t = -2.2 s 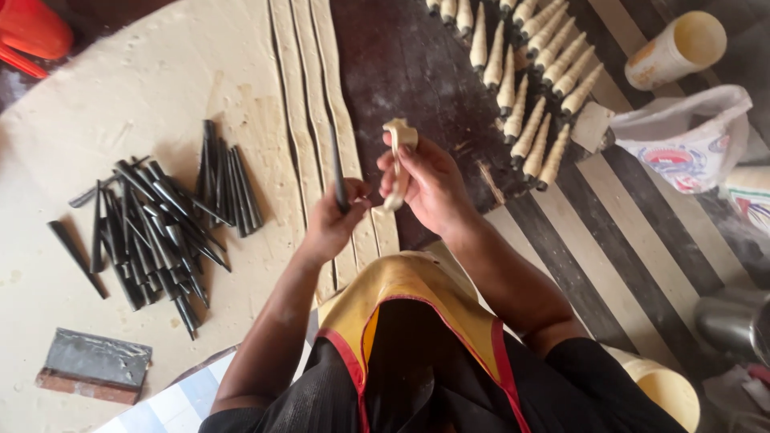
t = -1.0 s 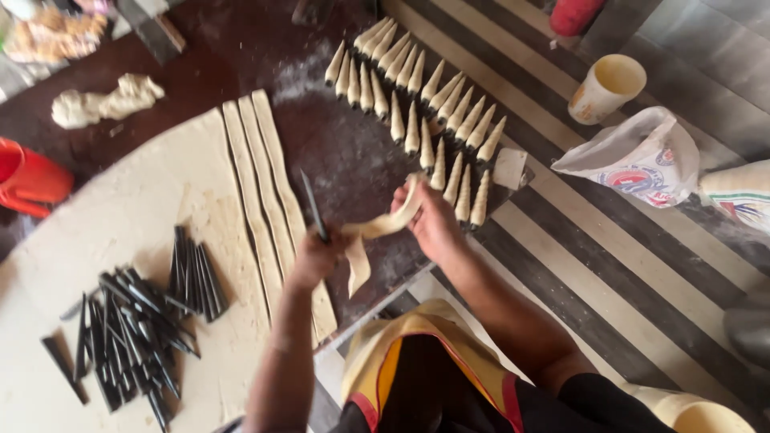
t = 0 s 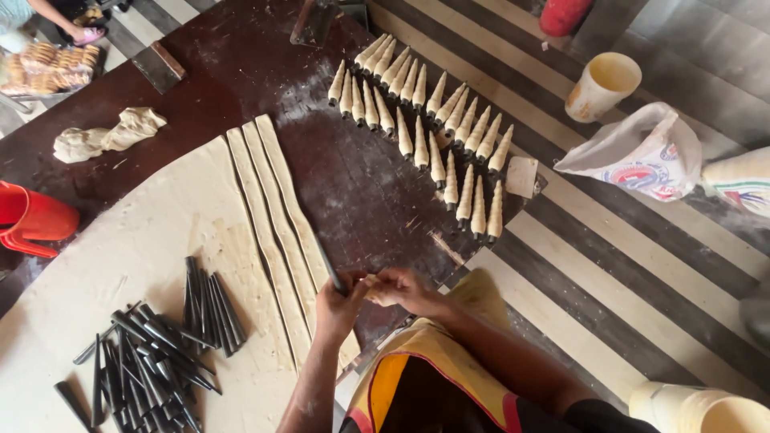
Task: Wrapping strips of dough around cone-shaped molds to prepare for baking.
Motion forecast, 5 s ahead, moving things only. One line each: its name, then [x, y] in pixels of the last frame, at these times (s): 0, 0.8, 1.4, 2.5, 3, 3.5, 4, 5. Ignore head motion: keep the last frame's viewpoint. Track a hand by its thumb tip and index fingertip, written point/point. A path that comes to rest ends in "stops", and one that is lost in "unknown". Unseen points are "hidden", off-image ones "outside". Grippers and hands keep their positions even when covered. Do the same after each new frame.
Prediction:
black cone mold: [330, 269] [339, 263] [360, 292] [369, 297] [359, 310] [349, 309] [358, 300] [366, 299]
dough strip: [372, 284] [381, 302] [389, 297] [387, 298] [383, 295] stops
left hand: [364, 280]/[353, 287] [360, 280]/[352, 285] [356, 304]/[355, 292] [359, 319]/[360, 307] [352, 311]/[361, 306] [338, 310]/[350, 304] [346, 316]/[354, 304] [355, 312]/[369, 307]
right hand: [375, 288]/[371, 291] [380, 297]/[374, 293] [404, 265]/[391, 275] [382, 273]/[377, 274] [384, 266]/[375, 263] [376, 268]/[369, 269] [381, 268]/[372, 269] [388, 262]/[375, 249]

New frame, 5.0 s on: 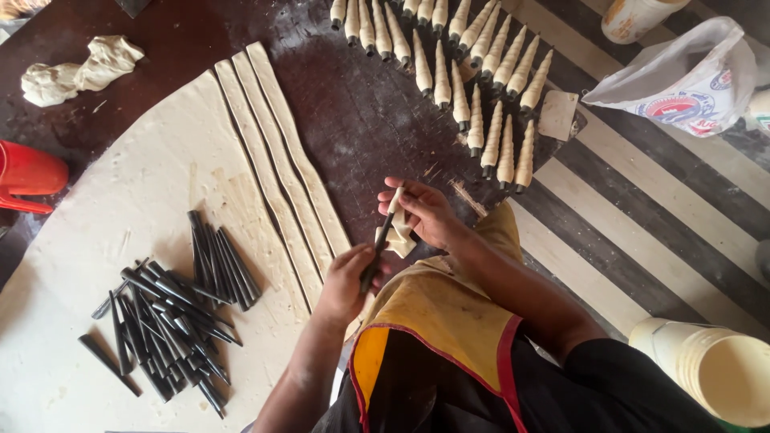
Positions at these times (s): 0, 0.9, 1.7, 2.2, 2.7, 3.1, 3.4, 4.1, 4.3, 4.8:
black cone mold: [383, 237] [383, 235] [380, 241] [378, 243] [382, 238] [387, 235] [381, 238] [386, 253] [384, 234] [392, 247]
left hand: [372, 252]/[385, 244] [372, 249]/[384, 238] [367, 248]/[381, 240] [362, 247]/[384, 247] [372, 255]/[383, 251] [374, 255]/[372, 235] [372, 253]/[372, 238] [374, 259]/[391, 253] [377, 261]/[378, 247] [380, 259]/[389, 250]
right hand: [404, 196]/[390, 181] [401, 204]/[386, 193] [404, 209]/[389, 204] [402, 207]/[387, 205] [402, 212]/[392, 209] [406, 208]/[398, 207] [405, 218]/[396, 213] [406, 206]/[396, 206] [408, 203]/[396, 199] [410, 203]/[397, 193]

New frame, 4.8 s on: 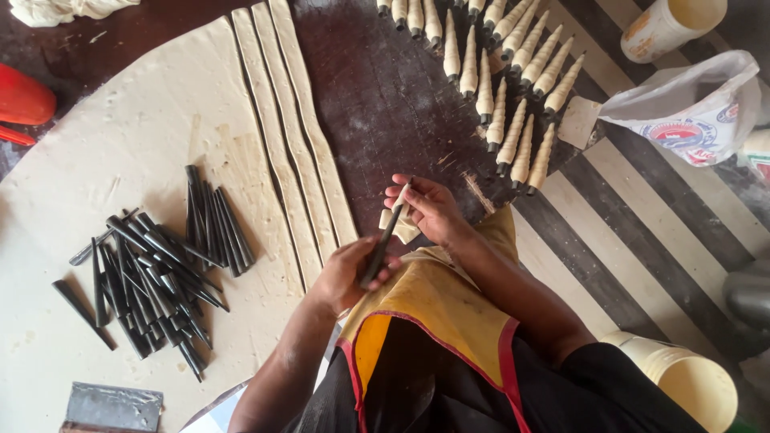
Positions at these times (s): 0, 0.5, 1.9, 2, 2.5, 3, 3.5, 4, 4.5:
black cone mold: [387, 233] [393, 219] [394, 205] [398, 197] [399, 199] [402, 201] [401, 198] [410, 196] [416, 192]
dough strip: [401, 220] [406, 216] [403, 210] [403, 208] [404, 208] [406, 209] [407, 204] [411, 201] [416, 196]
left hand: [375, 244]/[383, 237] [378, 235]/[383, 226] [354, 219]/[367, 219] [356, 218]/[362, 214] [358, 222]/[364, 215] [359, 218]/[364, 216] [366, 217]/[367, 214] [373, 215]/[376, 213] [373, 215]/[374, 213]
right hand: [410, 190]/[398, 178] [410, 198]/[395, 184] [406, 196]/[395, 190] [404, 200]/[393, 190] [403, 203]/[392, 193] [401, 209]/[389, 197] [399, 210]/[386, 194] [401, 214]/[391, 196] [403, 215]/[394, 194]

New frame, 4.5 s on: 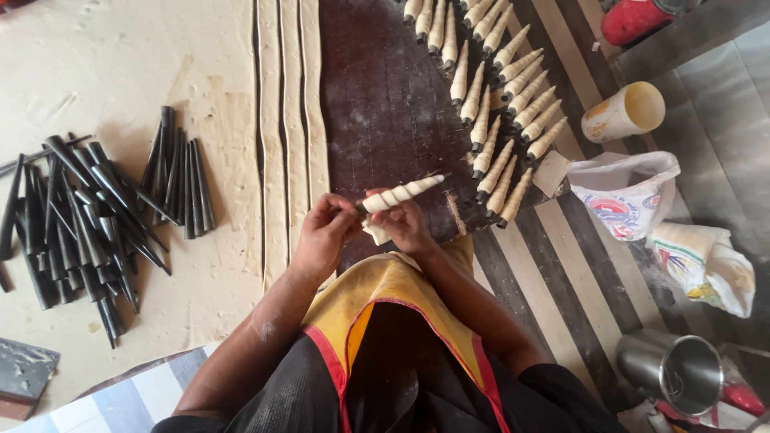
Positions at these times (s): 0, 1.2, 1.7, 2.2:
dough strip: [392, 201] [398, 199] [392, 192] [387, 186]

